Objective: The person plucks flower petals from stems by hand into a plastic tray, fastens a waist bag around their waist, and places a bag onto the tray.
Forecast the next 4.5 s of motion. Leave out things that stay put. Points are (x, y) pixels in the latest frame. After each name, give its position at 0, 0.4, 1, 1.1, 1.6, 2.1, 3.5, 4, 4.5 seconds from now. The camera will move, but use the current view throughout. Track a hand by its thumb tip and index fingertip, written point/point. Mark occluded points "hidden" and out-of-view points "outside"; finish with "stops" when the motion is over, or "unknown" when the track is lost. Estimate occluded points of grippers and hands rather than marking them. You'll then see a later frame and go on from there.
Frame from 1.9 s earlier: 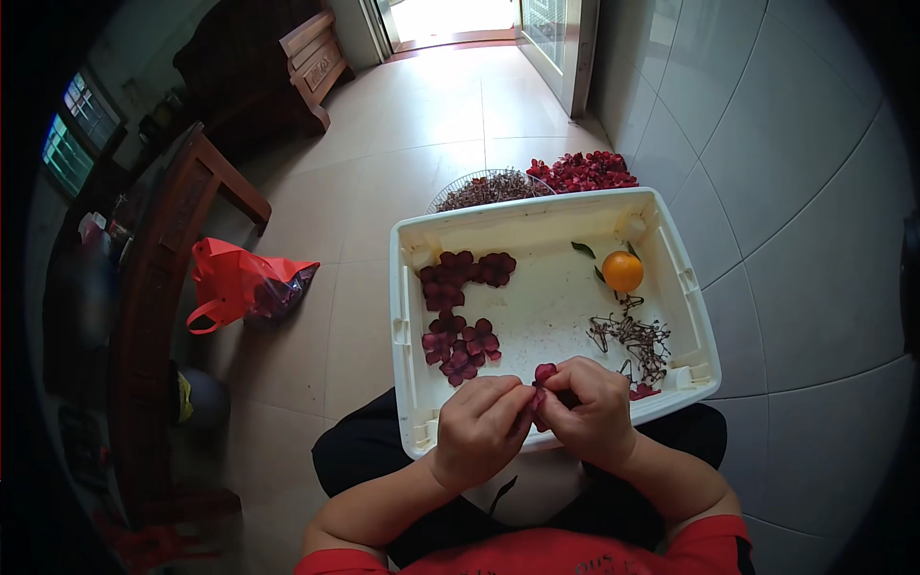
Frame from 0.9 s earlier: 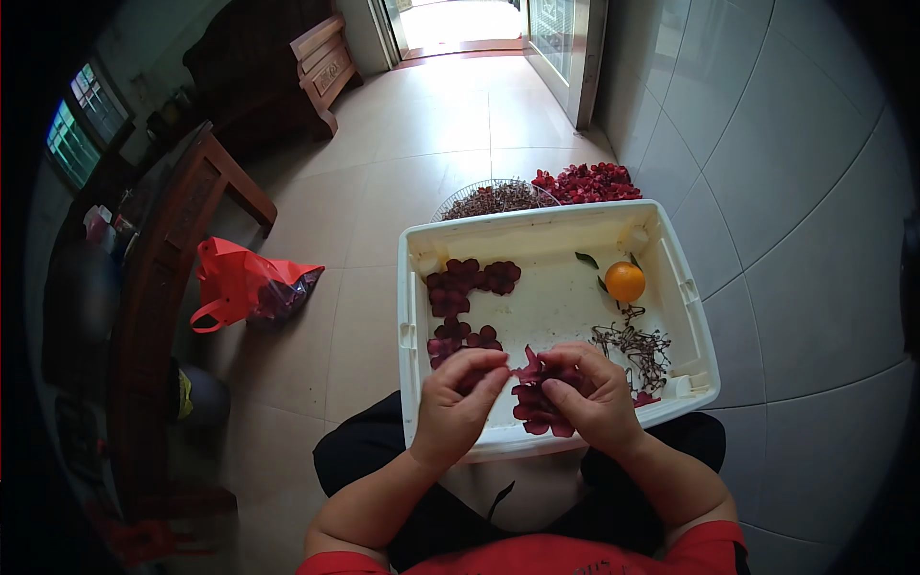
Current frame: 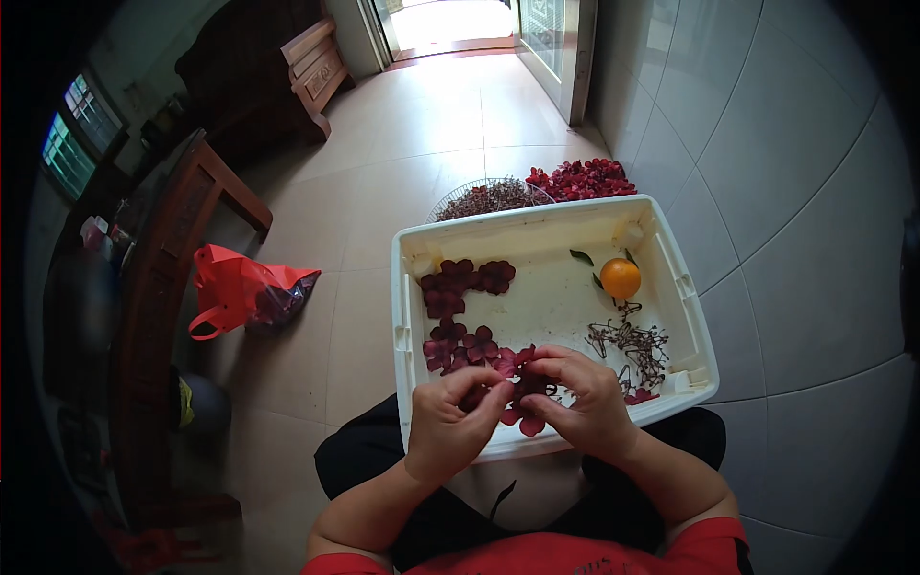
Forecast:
dark red artificial flower sprig: (525, 388) (529, 390) (524, 377) (530, 385) (537, 407) (547, 410) (533, 404) stops
left hand: (503, 390)/(505, 377) (521, 401)/(525, 395) (513, 392)/(518, 388) (521, 395)/(526, 392) (525, 383)/(533, 373) (493, 365)/(506, 359) (521, 406)/(518, 401) (505, 389)/(507, 388) (504, 393)/(509, 393)
right hand: (533, 404)/(530, 374) (530, 401)/(529, 375) (540, 390)/(545, 364) (533, 407)/(536, 385) (545, 378)/(541, 369) (540, 392)/(536, 387) (532, 404)/(528, 406) stops

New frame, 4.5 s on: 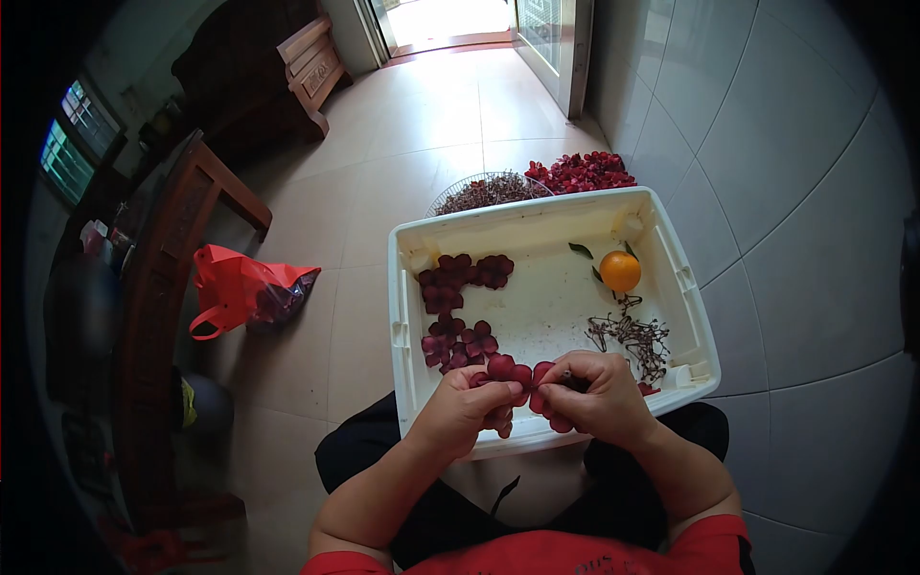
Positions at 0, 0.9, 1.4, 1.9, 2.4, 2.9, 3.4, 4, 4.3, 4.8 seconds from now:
left hand: (517, 386)/(522, 386) (521, 388)/(527, 378) (530, 399)/(533, 395) (507, 390)/(518, 387) (498, 367)/(503, 360) (513, 380)/(518, 372) (507, 385)/(515, 375) (514, 383)/(513, 362) (512, 389)/(517, 382) (511, 390)/(521, 383)
right hand: (547, 396)/(544, 396) (550, 379)/(555, 376) (547, 379)/(549, 374) (541, 383)/(530, 368) (550, 385)/(546, 382) (542, 393)/(538, 396) (543, 401)/(541, 402) (539, 396)/(536, 400) (542, 392)/(541, 398) (544, 393)/(545, 395)

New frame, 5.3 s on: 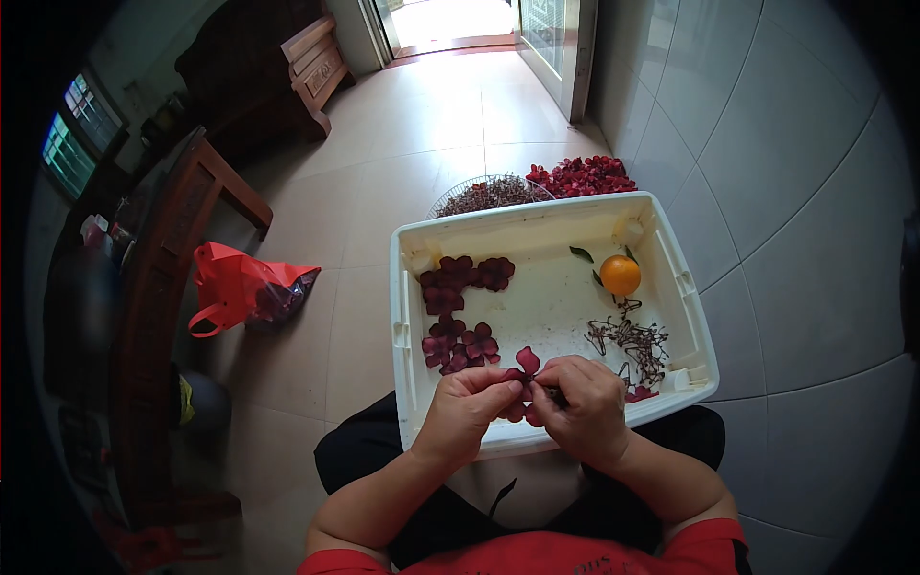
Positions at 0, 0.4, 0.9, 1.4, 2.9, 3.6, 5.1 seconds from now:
dark red artificial flower sprig: (530, 390) (530, 391) (535, 392) (538, 390) (540, 382) (616, 294) (555, 389)
left hand: (516, 389)/(525, 379) (520, 397)/(524, 384) (518, 395)/(522, 381) (516, 392)/(522, 379) (515, 355)/(514, 359) (555, 293)/(550, 290) (519, 373)/(523, 371)
right hand: (542, 389)/(546, 386) (538, 382)/(546, 383) (537, 384)/(545, 379) (539, 380)/(541, 383) (538, 365)/(535, 362) (613, 278)/(609, 273) (549, 379)/(549, 386)

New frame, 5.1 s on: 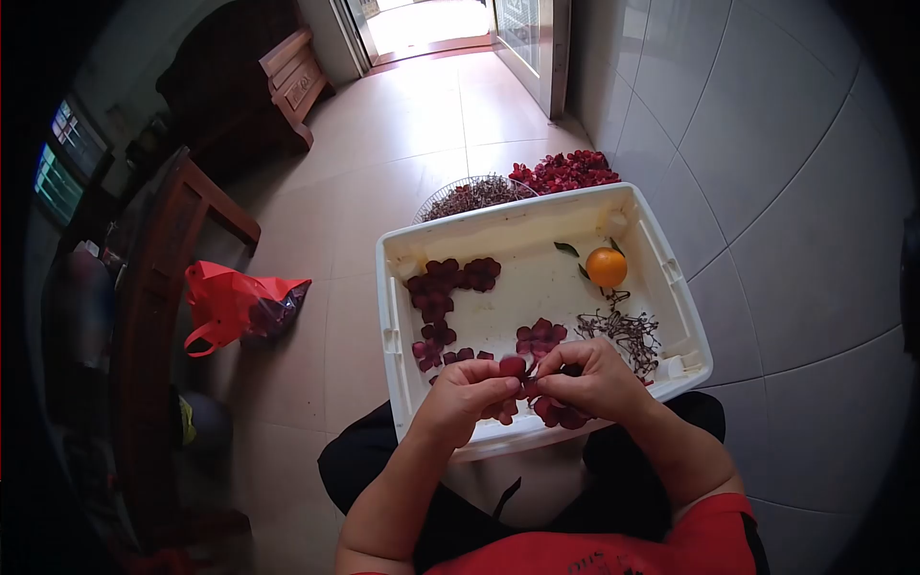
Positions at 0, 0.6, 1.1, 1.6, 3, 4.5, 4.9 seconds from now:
dark red artificial flower sprig: (552, 400) (556, 423) (550, 418) (540, 408) (574, 351) (658, 417) hidden
left hand: (516, 384)/(519, 381) (522, 392)/(526, 397) (526, 398)/(532, 399) (531, 410)/(534, 401) (545, 378)/(538, 332) (425, 324)/(445, 314) (131, 429)/(118, 284)
right hand: (545, 390)/(545, 398) (548, 412)/(546, 413) (554, 409)/(553, 411) (549, 402)/(555, 403) (569, 343)/(554, 319) (675, 433)/(682, 417) (796, 475)/(802, 344)

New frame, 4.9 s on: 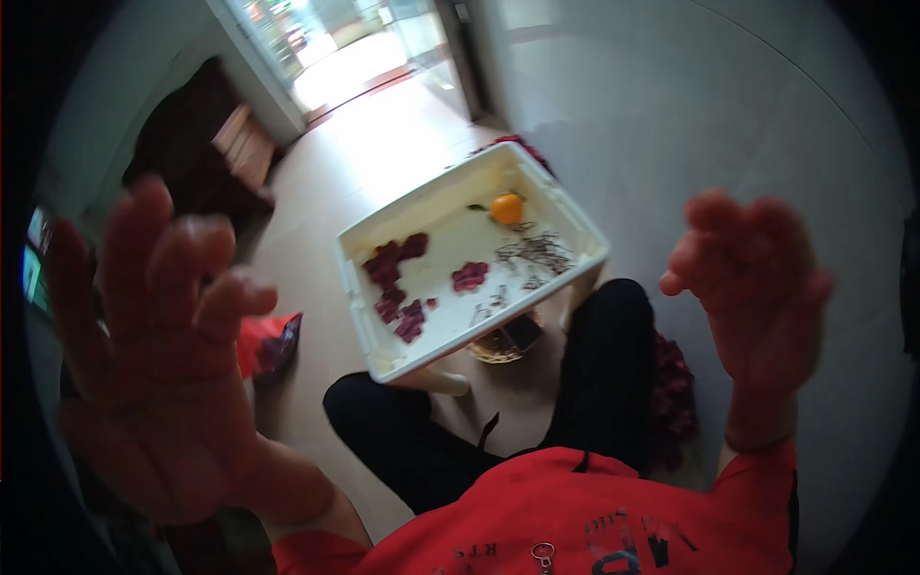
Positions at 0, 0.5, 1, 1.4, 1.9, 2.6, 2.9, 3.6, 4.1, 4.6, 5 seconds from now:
white printed tote bag: hidden hidden hidden hidden hidden hidden hidden hidden hidden (743, 389) (684, 407)
right hand: (785, 283)/(713, 179) (727, 102)/(566, 48) (618, 225)/(609, 214) (609, 379)/(603, 355) (720, 509)/(728, 500) unknown

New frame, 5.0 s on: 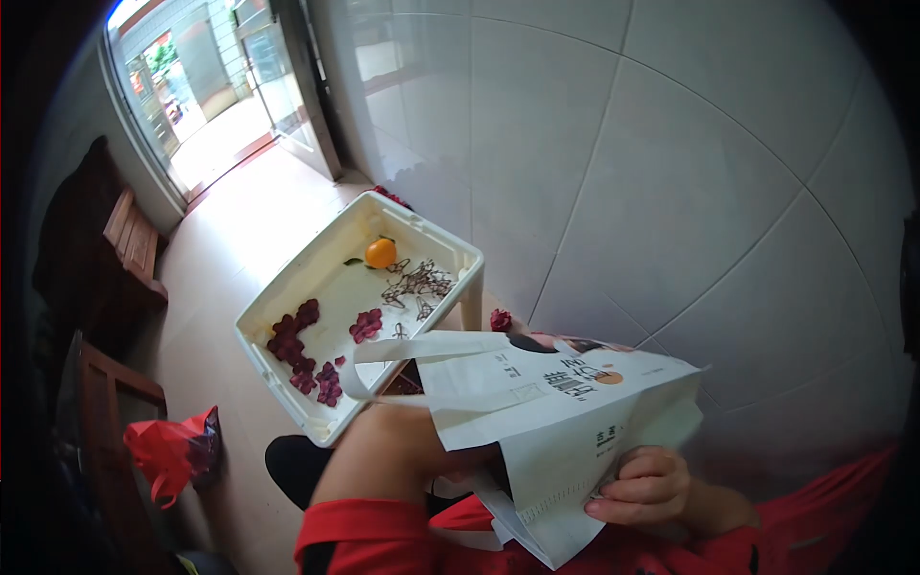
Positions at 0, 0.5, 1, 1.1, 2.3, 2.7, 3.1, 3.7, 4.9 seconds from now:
white printed tote bag: (563, 424) (634, 442) (631, 444) (593, 423) stops
left hand: (566, 353)/(589, 363) (570, 411)/(582, 399) outside outside (489, 566)/(475, 558) (539, 559)/(524, 544) (529, 560)/(516, 548) outside outside
right hand: (600, 501)/(589, 509) (692, 429)/(687, 422) (659, 420)/(650, 404) (627, 453)/(613, 442) (557, 538)/(536, 528) (553, 537)/(541, 530) (550, 536)/(543, 527) (595, 531)/(588, 530) (549, 497)/(546, 472)

